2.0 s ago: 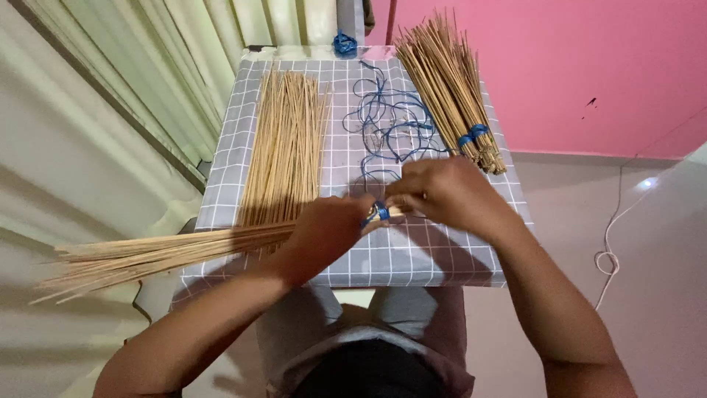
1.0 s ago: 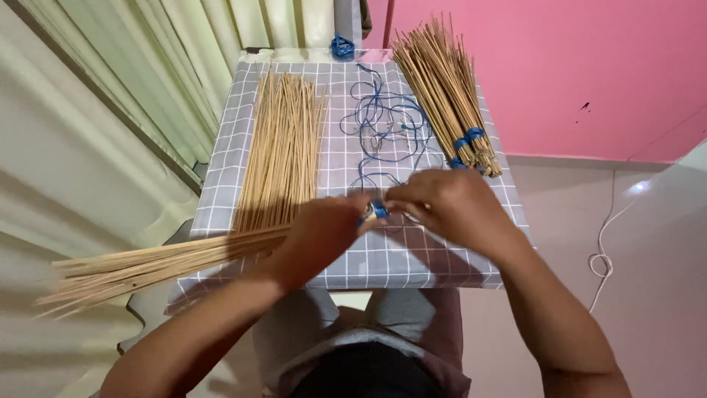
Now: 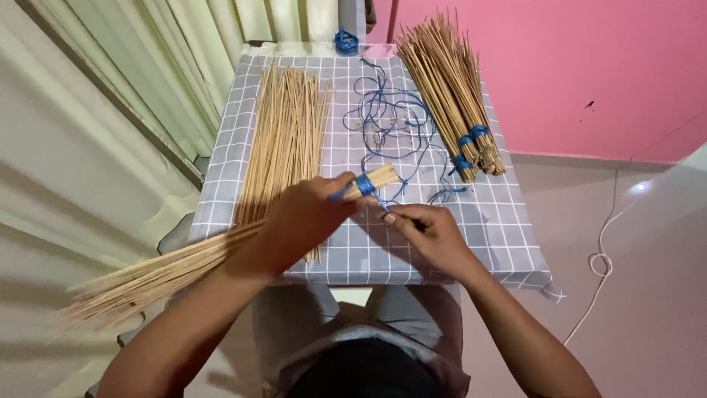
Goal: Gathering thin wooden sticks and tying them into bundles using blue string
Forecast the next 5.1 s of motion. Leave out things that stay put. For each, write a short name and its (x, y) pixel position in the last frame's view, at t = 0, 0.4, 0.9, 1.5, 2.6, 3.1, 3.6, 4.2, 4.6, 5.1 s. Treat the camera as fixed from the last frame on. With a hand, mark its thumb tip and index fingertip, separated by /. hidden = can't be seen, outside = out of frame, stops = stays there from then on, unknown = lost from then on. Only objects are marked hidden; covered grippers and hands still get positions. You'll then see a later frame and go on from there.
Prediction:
bundle of thin wooden sticks: (232, 243) (230, 253) (235, 246) (234, 259) (234, 271) (221, 254) (246, 276) (219, 271) (266, 298) (312, 329)
blue binding string: (366, 186) (388, 220) (374, 194) (389, 229) (389, 247) (359, 195) (392, 247) (374, 214) (402, 271) (383, 247)
left hand: (358, 212)/(356, 191) (375, 237)/(370, 223) (371, 215)/(363, 196) (368, 250)/(372, 227) (379, 266)/(374, 247) (355, 213)/(344, 201) (384, 268)/(379, 251) (365, 238)/(367, 232) (379, 306)/(391, 294) (380, 257)/(374, 296)
right hand: (391, 221)/(384, 217) (396, 197)/(395, 195) (390, 221)/(383, 219) (385, 198)/(384, 195) (379, 220)/(379, 215) (403, 254)/(388, 241) (393, 210)/(392, 212) (416, 268)/(411, 253) (400, 234)/(391, 237) (412, 265)/(405, 262)

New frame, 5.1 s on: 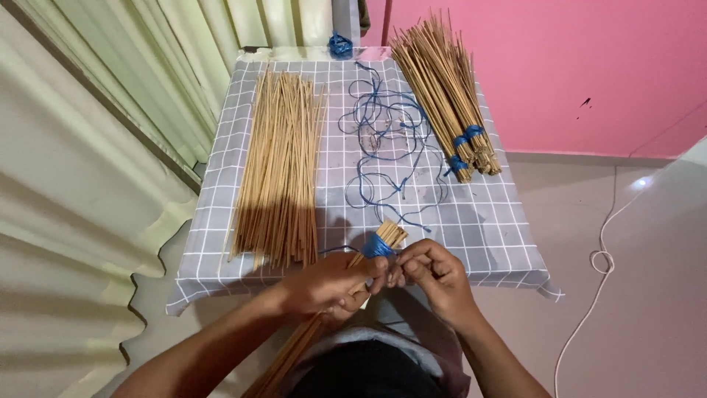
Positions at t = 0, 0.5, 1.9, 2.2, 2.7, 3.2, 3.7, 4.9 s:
bundle of thin wooden sticks: (307, 332) (314, 335) (342, 352) (344, 350) (343, 345) (348, 345) (351, 351) (350, 354)
blue binding string: (378, 248) (369, 237) (396, 280) (396, 283) (394, 281) (405, 280) (403, 277) (392, 261)
left hand: (374, 257)/(370, 297) (360, 242)/(369, 283) (392, 285)/(402, 304) (372, 270)/(393, 318) (374, 255)/(378, 259) (382, 278)/(376, 279) (396, 280)/(375, 279) (386, 274)/(386, 271)
right hand: (408, 264)/(401, 262) (404, 271)/(398, 259) (392, 273)/(387, 276) (393, 278)/(390, 277) (391, 276)/(391, 280) (402, 264)/(404, 276) (398, 265)/(400, 269) (394, 275)/(392, 263)

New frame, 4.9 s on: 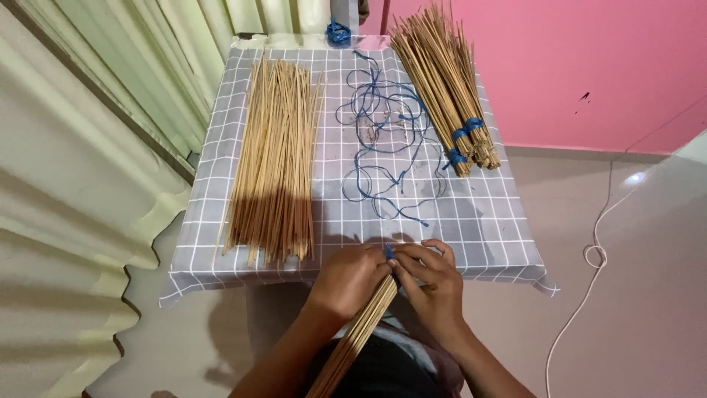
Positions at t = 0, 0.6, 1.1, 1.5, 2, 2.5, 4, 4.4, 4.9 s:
blue binding string: (390, 255) (393, 273) (396, 273) (397, 272) (395, 267) (394, 267) (399, 273) (394, 276) (388, 261)
left hand: (384, 268)/(384, 265) (388, 274)/(386, 269) (387, 273)/(388, 264) (388, 273)/(388, 266) (388, 267)/(383, 263) (393, 267)/(389, 267) (386, 264)/(391, 272) (391, 261)/(386, 262) (384, 256)/(381, 249)
right hand: (392, 269)/(390, 257) (394, 267)/(391, 257) (409, 274)/(406, 259) (407, 278)/(397, 259) (402, 262)/(402, 250) (400, 260)/(397, 252) (400, 263)/(393, 247) (397, 271)/(388, 258) (402, 262)/(392, 255)

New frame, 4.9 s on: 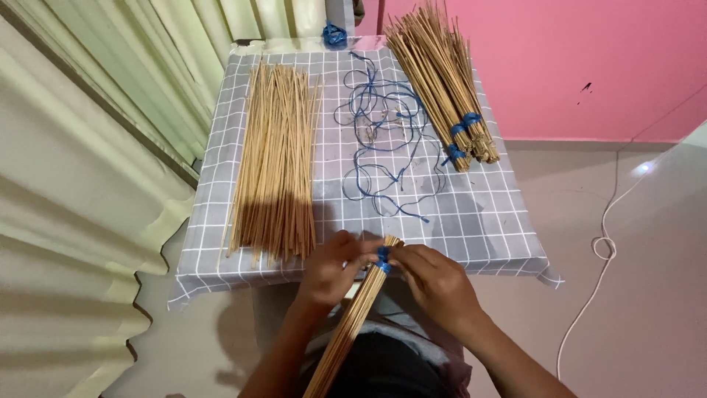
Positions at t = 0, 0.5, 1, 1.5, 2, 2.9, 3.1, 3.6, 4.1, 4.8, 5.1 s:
blue binding string: (383, 261) (379, 260) (382, 258) (392, 268) (385, 274) (383, 275) (383, 273) (377, 261) (376, 258) (385, 264) (376, 267)
left hand: (380, 256)/(377, 249) (367, 259)/(365, 259) (373, 251)/(376, 256) (383, 264)/(383, 260) (379, 269)/(378, 270) (378, 268)/(375, 266) (379, 267)/(376, 265) (361, 260)/(359, 257) (372, 256)/(372, 257) (376, 257)/(375, 253) (372, 264)/(370, 261)
right hand: (397, 261)/(387, 254) (395, 268)/(393, 263) (396, 274)/(390, 268) (396, 253)/(392, 253) (390, 264)/(389, 257) (395, 280)/(377, 251) (398, 278)/(380, 256) (397, 272)/(386, 259) (396, 274)/(382, 259) (392, 249)/(387, 242) (383, 265)/(383, 248)

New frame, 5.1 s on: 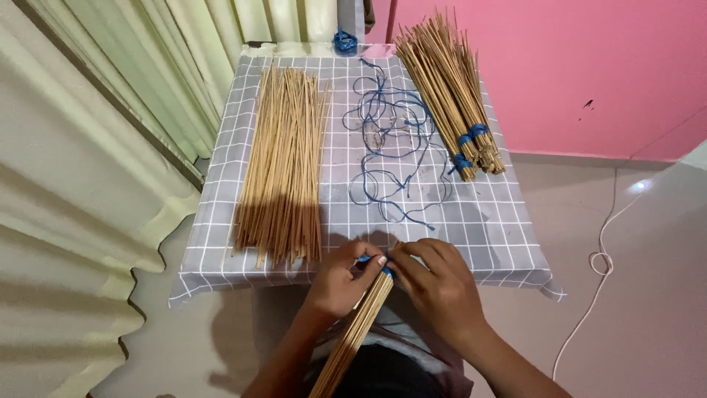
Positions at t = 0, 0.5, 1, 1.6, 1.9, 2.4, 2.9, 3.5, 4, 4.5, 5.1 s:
bundle of thin wooden sticks: (346, 346) (344, 345) (347, 341) (354, 343) (352, 339) (348, 337) (361, 349) (372, 351) (368, 348) (360, 343) (286, 255)
blue binding string: (387, 269) (385, 267) (389, 269) (399, 266) (397, 261) (395, 253) (410, 274) (425, 283) (419, 279) (413, 266) (469, 287)
left hand: (382, 266)/(380, 263) (380, 263)/(378, 258) (382, 263)/(383, 261) (390, 267)/(393, 260) (382, 265)/(382, 258) (372, 255)/(377, 248) (397, 270)/(402, 281) (406, 279)/(412, 286) (402, 270)/(414, 278) (412, 274)/(411, 268) (505, 396)/(504, 389)
right hand: (394, 266)/(394, 250) (388, 266)/(386, 251) (393, 269)/(392, 254) (394, 276)/(409, 274) (388, 271)/(390, 262) (418, 286)/(384, 255) (424, 293)/(422, 296) (442, 308)/(439, 307) (435, 304)/(438, 303) (443, 289)/(433, 307) (393, 300)/(363, 312)

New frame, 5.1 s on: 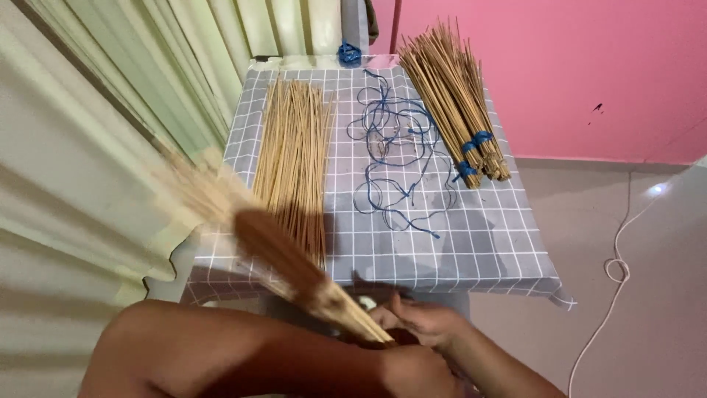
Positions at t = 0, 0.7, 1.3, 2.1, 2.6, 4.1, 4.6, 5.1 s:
bundle of thin wooden sticks: (289, 265) (562, 176) (535, 194) (452, 105) (451, 101) (435, 113) (418, 115) (418, 115)
blue binding string: (478, 297) (543, 319) (534, 316) (480, 185) (478, 181) (466, 168) (441, 159) (441, 159)
tangle of loose blue strings: (393, 145) (398, 136) (395, 141) (370, 132) (372, 144) (377, 138) (367, 122) (377, 134)
left hand: outside (425, 179)/(434, 175) (409, 146)/(419, 141) (396, 125)/(402, 116) (409, 103)/(411, 104) (377, 181)/(386, 172) (332, 185)/(339, 178) (335, 184)/(335, 178)
right hand: (397, 310)/(367, 323) (561, 215)/(538, 211) (542, 222)/(518, 222) (453, 136)/(465, 125) (447, 137)/(463, 126) (430, 131)/(443, 127) (350, 158)/(341, 139) (343, 139)/(348, 123)

